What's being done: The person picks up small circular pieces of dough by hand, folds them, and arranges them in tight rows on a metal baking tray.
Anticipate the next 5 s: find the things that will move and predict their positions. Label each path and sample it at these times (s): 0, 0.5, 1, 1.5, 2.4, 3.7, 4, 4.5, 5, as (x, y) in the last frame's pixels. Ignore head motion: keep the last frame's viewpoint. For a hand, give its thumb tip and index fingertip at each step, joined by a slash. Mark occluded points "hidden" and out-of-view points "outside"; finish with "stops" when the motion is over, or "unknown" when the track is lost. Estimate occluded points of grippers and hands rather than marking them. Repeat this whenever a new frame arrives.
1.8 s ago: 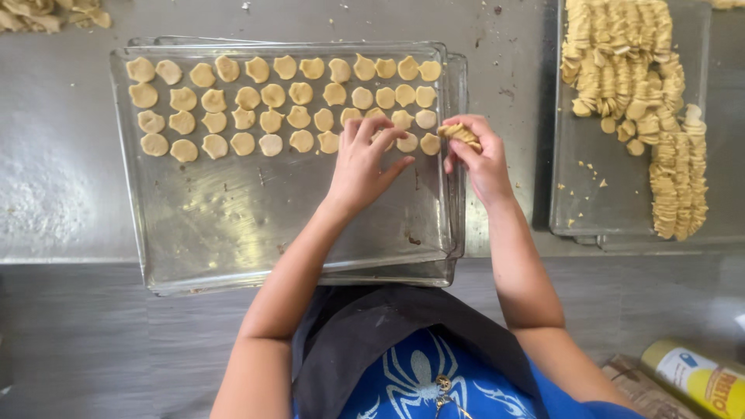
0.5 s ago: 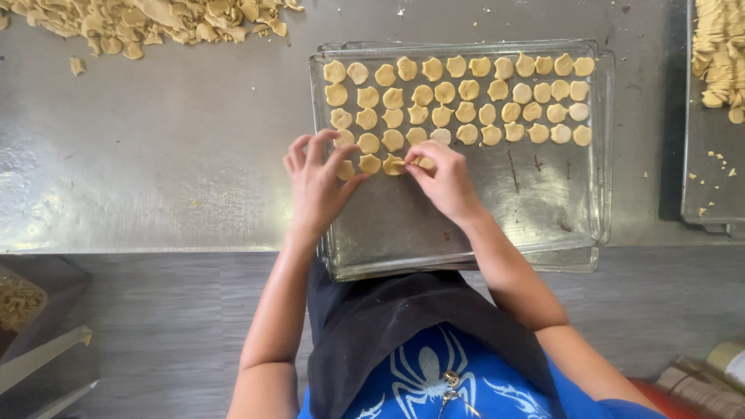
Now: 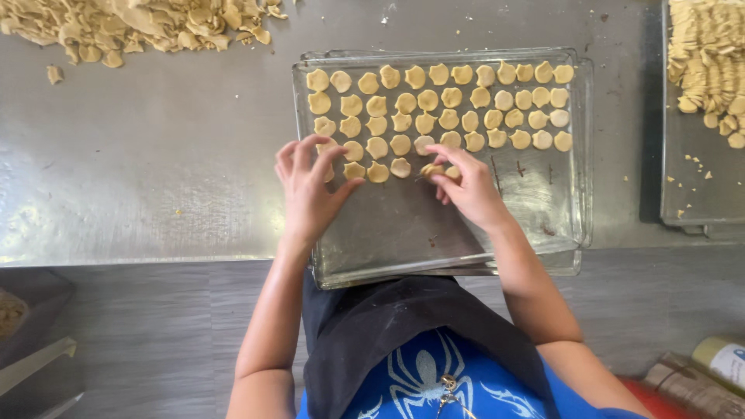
short stack of dough rounds: (440, 171) (464, 158) (462, 143) hidden hidden hidden hidden hidden hidden
stack of dough rounds: hidden hidden hidden hidden (682, 131) (507, 186) (505, 177) (524, 166) (556, 170)
left hand: (360, 185)/(346, 154) (424, 169)/(428, 150) (444, 162)/(449, 140) (522, 183)/(535, 165) (578, 214)/(585, 199) (493, 198)/(487, 176) (458, 186)/(453, 169) (466, 167)/(465, 156) (469, 172)/(471, 166)
right hand: (433, 178)/(425, 153) (450, 160)/(455, 148) (456, 146)/(462, 131) (627, 140)/(653, 115) (671, 149)/(681, 122) (501, 189)/(498, 174) (482, 177)/(489, 171) (501, 167)/(517, 159) (539, 174)/(542, 159)

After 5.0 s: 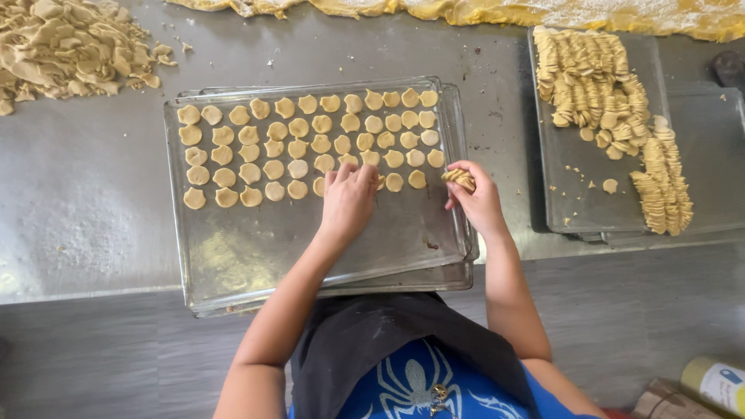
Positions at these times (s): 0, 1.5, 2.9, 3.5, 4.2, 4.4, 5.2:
stack of dough rounds: (460, 178) (304, 210) (393, 193) (393, 193) hidden hidden hidden
stack of dough rounds: (650, 200) (650, 200) (650, 200) (650, 200) (650, 200) (650, 200) (661, 211)
left hand: (375, 184)/(375, 178) (266, 229)/(257, 210) (368, 206)/(367, 179) (361, 209)/(364, 185) (352, 223)/(352, 202) (406, 237)/(412, 216) (581, 220)/(596, 197)
right hand: (446, 183)/(446, 169) (300, 216)/(291, 201) (395, 196)/(399, 189) (380, 193)/(386, 182) (380, 208)/(382, 198) (418, 229)/(419, 214) (622, 214)/(623, 181)

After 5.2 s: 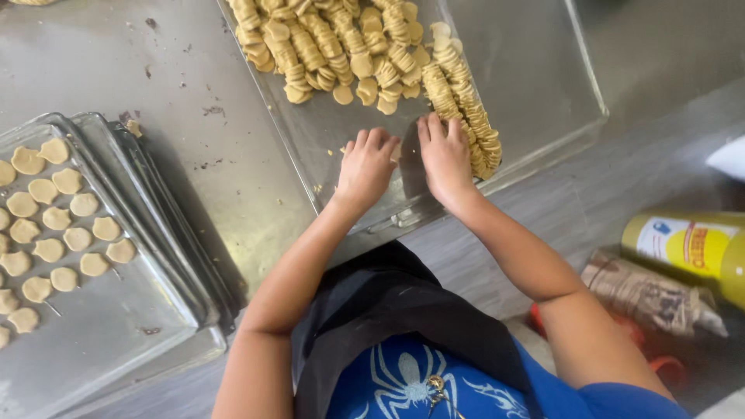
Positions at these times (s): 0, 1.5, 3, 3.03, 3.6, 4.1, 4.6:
stack of dough rounds: (456, 142) (148, 283) (217, 265) (200, 273) (18, 395) (71, 363) (147, 326)
left hand: (394, 166)/(399, 140) (147, 281)/(138, 275) (211, 264)/(200, 248) (204, 269)/(196, 254) (44, 369)/(25, 360) (99, 358)/(72, 346) (142, 334)/(123, 321)
right hand: (435, 151)/(423, 116) (182, 280)/(176, 259) (237, 261)/(229, 248) (230, 264)/(222, 251) (87, 362)/(61, 352) (126, 334)/(114, 327) (185, 310)/(173, 294)

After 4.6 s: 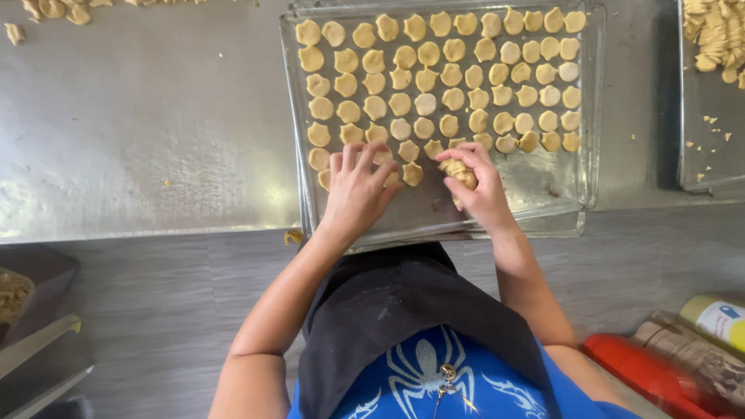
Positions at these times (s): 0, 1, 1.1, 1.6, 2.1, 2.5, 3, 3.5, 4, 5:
stack of dough rounds: (459, 172) (455, 172) (457, 171) (481, 166) (516, 145) (546, 144) (456, 171) (340, 203) (428, 198) (406, 179)
small dough round: hidden hidden hidden hidden hidden hidden (445, 160) (282, 220) (336, 201) (340, 245)
left hand: (399, 189)/(395, 169) (401, 180)/(401, 168) (394, 181)/(395, 173) (439, 179)/(435, 167) (483, 159)/(491, 137) (511, 154)/(521, 134) (430, 165)/(434, 147) (304, 212)/(297, 195) (347, 202)/(337, 176) (384, 194)/(372, 183)
right hand: (444, 179)/(442, 160) (439, 180)/(446, 163) (442, 179)/(448, 161) (474, 174)/(471, 156) (515, 149)/(514, 134) (541, 147)/(545, 134) (444, 164)/(449, 157) (331, 202)/(330, 194) (412, 193)/(422, 178) (410, 192)/(416, 175)

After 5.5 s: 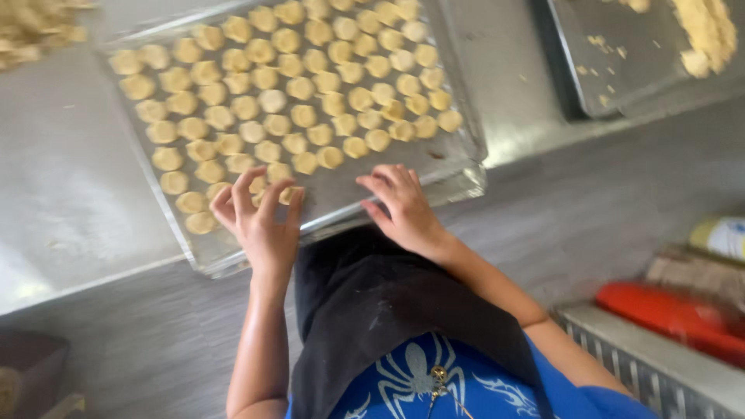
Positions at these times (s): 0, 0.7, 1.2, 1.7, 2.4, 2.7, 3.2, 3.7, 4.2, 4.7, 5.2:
long stack of dough rounds: hidden hidden outside (655, 9) (589, 88) (506, 138) (389, 255) (442, 237) (451, 231) (466, 224) (404, 222)
left hand: (302, 192)/(295, 183) (510, 168)/(526, 140) (538, 108)/(525, 71) (608, 106)/(612, 76) (561, 77)/(553, 68) (467, 153)/(459, 144) (356, 262)/(351, 248) (389, 258)/(381, 247) (410, 254)/(399, 238) (417, 250)/(407, 231) (388, 243)/(375, 221)
right hand: (364, 202)/(360, 176) (599, 142)/(621, 120) (651, 55)/(671, 0) (641, 36)/outside (588, 82)/(568, 66) (495, 146)/(486, 128) (383, 258)/(383, 244) (424, 241)/(429, 228) (442, 235)/(437, 222) (450, 230)/(451, 216) (413, 228)/(396, 213)

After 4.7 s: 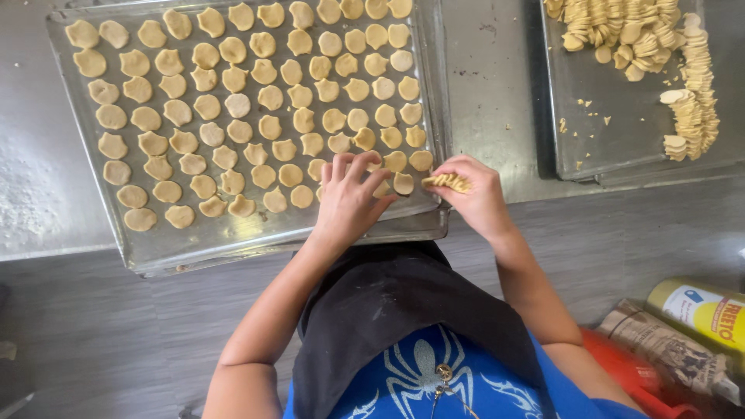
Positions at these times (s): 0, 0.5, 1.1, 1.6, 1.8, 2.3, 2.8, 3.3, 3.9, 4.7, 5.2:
long stack of dough rounds: (449, 183) (387, 157) (293, 167) (313, 198) (329, 208) (337, 197) (364, 196) (335, 200) (379, 184) hidden hidden
small dough round: hidden hidden (239, 186) (275, 204) (283, 203) (172, 210) (172, 210) (172, 210) (172, 210) (172, 210) hidden
left hand: (392, 200)/(387, 176) (364, 179)/(356, 153) (195, 190)/(190, 180) (244, 211)/(235, 197) (265, 211)/(259, 197) (320, 213)/(316, 189) (306, 211)/(302, 199) (295, 216)/(291, 199) (334, 200)/(329, 179) (451, 140)/(457, 117) (545, 115)/(559, 103)
right hand: (431, 189)/(436, 173) (395, 167)/(381, 150) (274, 172)/(278, 164) (312, 207)/(303, 192) (331, 212)/(318, 191) (351, 202)/(340, 187) (365, 205)/(357, 187) (347, 204)/(337, 192) (386, 186)/(382, 175) (523, 100)/(528, 96) (621, 83)/(633, 68)

